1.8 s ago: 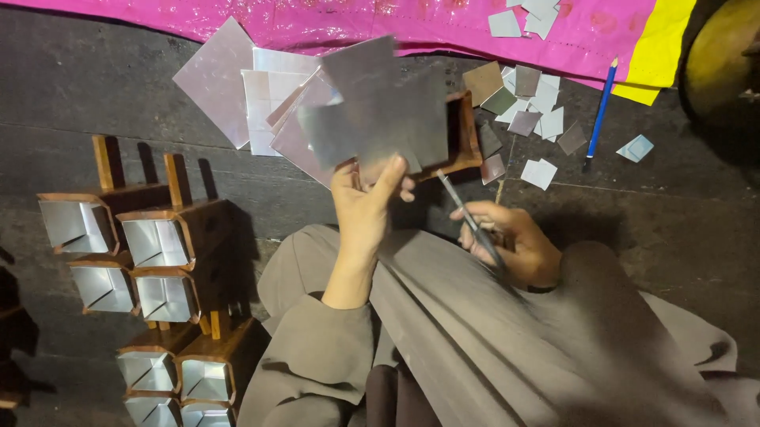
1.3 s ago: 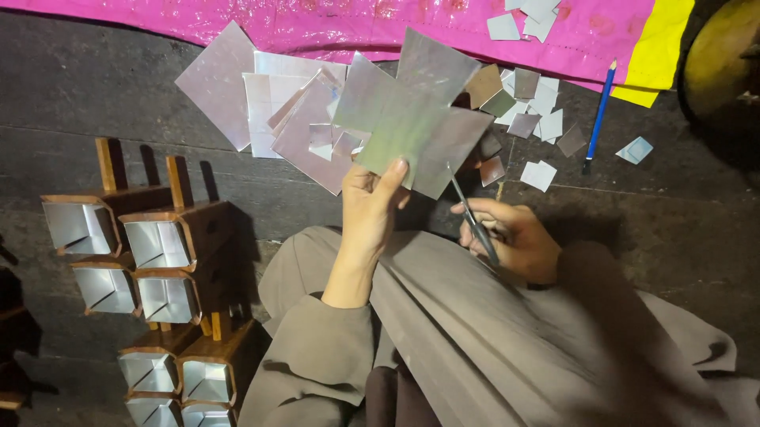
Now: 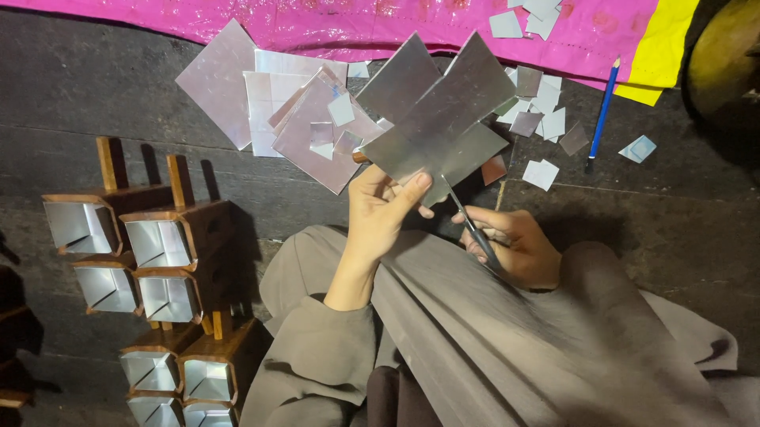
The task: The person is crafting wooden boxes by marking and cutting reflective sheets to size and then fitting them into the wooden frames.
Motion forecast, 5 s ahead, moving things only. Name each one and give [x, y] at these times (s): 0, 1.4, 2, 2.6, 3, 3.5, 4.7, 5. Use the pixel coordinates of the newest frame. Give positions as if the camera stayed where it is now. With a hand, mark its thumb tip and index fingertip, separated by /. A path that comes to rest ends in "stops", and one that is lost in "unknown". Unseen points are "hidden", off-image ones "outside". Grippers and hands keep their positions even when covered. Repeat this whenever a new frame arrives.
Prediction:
cross-shaped reflective sheet: [435, 116] [360, 83] [439, 129] [367, 153] [454, 234] [427, 170] [424, 156] [439, 150]
black-handled scissors: [470, 224] [450, 278] [515, 303] [544, 139] [596, 169] stops
wooden box with a peg handle: [454, 145] [454, 145] [454, 145] [454, 145] [425, 148] [389, 59] [399, 71] [399, 71]
left hand: [425, 179]/[417, 168] [376, 135]/[394, 137] [422, 187]/[427, 196] [376, 187]/[366, 187] [427, 249]/[417, 241] [413, 185]/[404, 180] [430, 185]/[418, 171] [424, 184]/[408, 162]
right hand: [472, 247]/[456, 212] [447, 224]/[461, 180] [477, 171]/[456, 180] [521, 154]/[536, 136] [455, 171]/[459, 77] [399, 104]/[426, 13] [430, 177]/[436, 154] [469, 147]/[475, 124]

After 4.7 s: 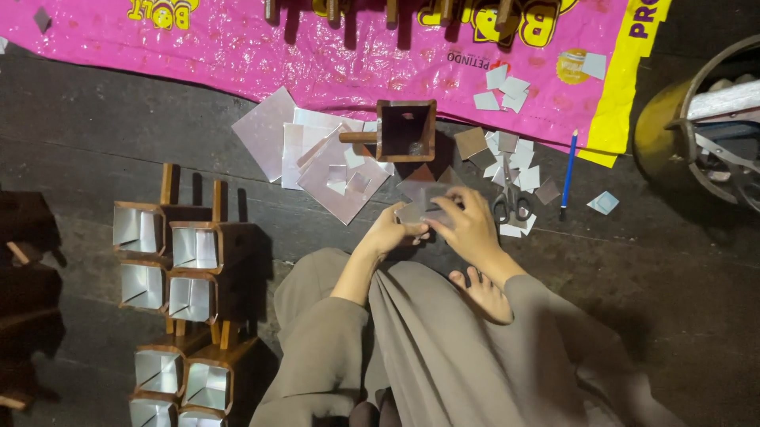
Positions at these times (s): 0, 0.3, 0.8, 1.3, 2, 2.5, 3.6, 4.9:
cross-shaped reflective sheet: [425, 204] [438, 201] [440, 191] [441, 198] [443, 197] [431, 190] [444, 191] [446, 198]
left hand: [430, 227]/[420, 217] [425, 228]/[412, 209] [440, 244]/[453, 218] [441, 217]/[437, 192] [443, 213]/[438, 191] [436, 213]/[435, 196] [417, 187]/[407, 182] [424, 202]/[432, 183]
right hand: [430, 221]/[435, 202] [463, 200]/[468, 182] [466, 199]/[467, 180] [467, 199]/[468, 186] [468, 198]/[469, 184] [444, 209]/[440, 197] [471, 192]/[477, 176] [465, 189]/[469, 178]

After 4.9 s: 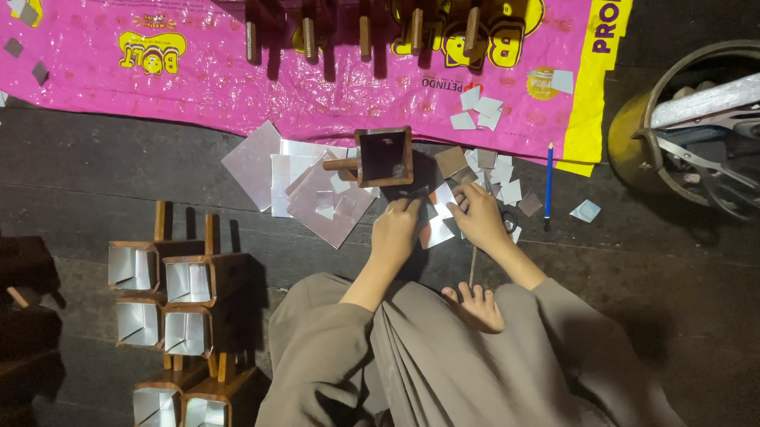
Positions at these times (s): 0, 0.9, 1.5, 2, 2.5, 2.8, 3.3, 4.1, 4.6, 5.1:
cross-shaped reflective sheet: [432, 216] [433, 214] [431, 212] [431, 212] [438, 216] [439, 215] [435, 223] [453, 210] [453, 218] [454, 219]
left hand: [411, 220]/[418, 202] [424, 225]/[419, 213] [402, 206]/[395, 209] [408, 212]/[396, 202] [427, 233]/[423, 205] [429, 231]/[425, 207] [427, 228]/[426, 207] [421, 229]/[435, 210] [436, 237]/[437, 211] [441, 233]/[440, 209]
right hand: [451, 206]/[454, 196] [451, 202]/[450, 196] [460, 213]/[461, 208] [453, 199]/[457, 184] [452, 205]/[451, 184] [452, 206]/[450, 186] [442, 215]/[444, 192] [469, 216]/[475, 201] [478, 212]/[476, 198] [478, 212]/[478, 198]

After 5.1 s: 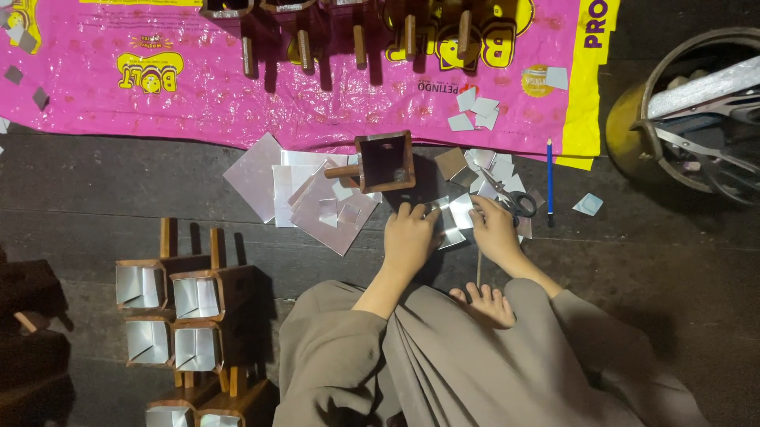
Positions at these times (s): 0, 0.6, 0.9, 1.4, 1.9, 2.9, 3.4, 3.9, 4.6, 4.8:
cross-shaped reflective sheet: [449, 221] [447, 207] [457, 209] [464, 198] [441, 165] [411, 140] [401, 134] [241, 163] [227, 178] [220, 182]
wooden box with a peg handle: [385, 161] [385, 161] [385, 161] [385, 161] [385, 161] [385, 161] [380, 156] [230, 178] stops
left hand: [437, 235]/[435, 212] [438, 226]/[436, 213] [438, 233]/[435, 216] [429, 234]/[428, 219] [389, 200]/[387, 195] [367, 174]/[360, 165] [379, 195]/[332, 144] [242, 195]/[170, 213] [236, 202]/[169, 229] [263, 189]/[219, 215]
right hand: [472, 212]/[472, 199] [453, 220]/[452, 211] [470, 213]/[468, 204] [483, 222]/[484, 210] [453, 167]/[452, 167] [420, 152]/[425, 140] [472, 262]/[470, 253] [471, 258]/[470, 251] [468, 256]/[467, 249] [465, 253]/[464, 245]

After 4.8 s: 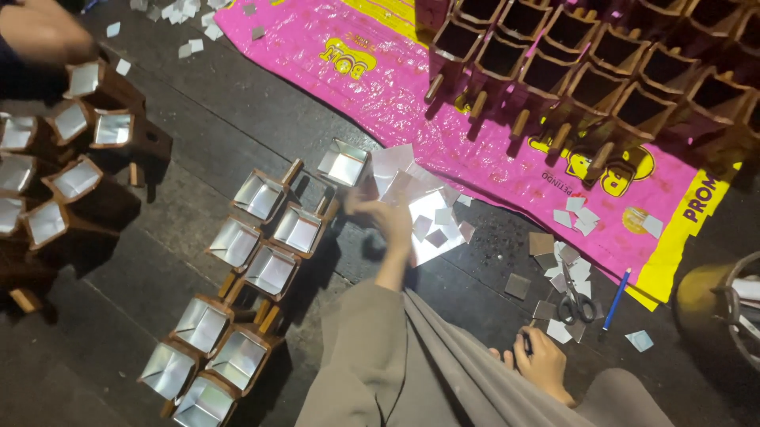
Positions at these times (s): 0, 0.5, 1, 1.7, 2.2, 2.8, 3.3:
stack of reflective sheets: [422, 208] [422, 208] [425, 203] [450, 203] [446, 228] [457, 239] [459, 271]
left hand: [401, 190]/[356, 190] [399, 194]/[374, 203] [387, 201]/[383, 210] [419, 192]/[418, 202] [409, 218]/[410, 226] [428, 230]/[420, 211] [398, 324]/[393, 306]
right hand: [520, 339]/[523, 332] [521, 342]/[523, 334] [523, 341]/[526, 333] [522, 340]/[524, 330] [523, 337]/[524, 331] [522, 345]/[524, 338] [646, 414]/[642, 381]

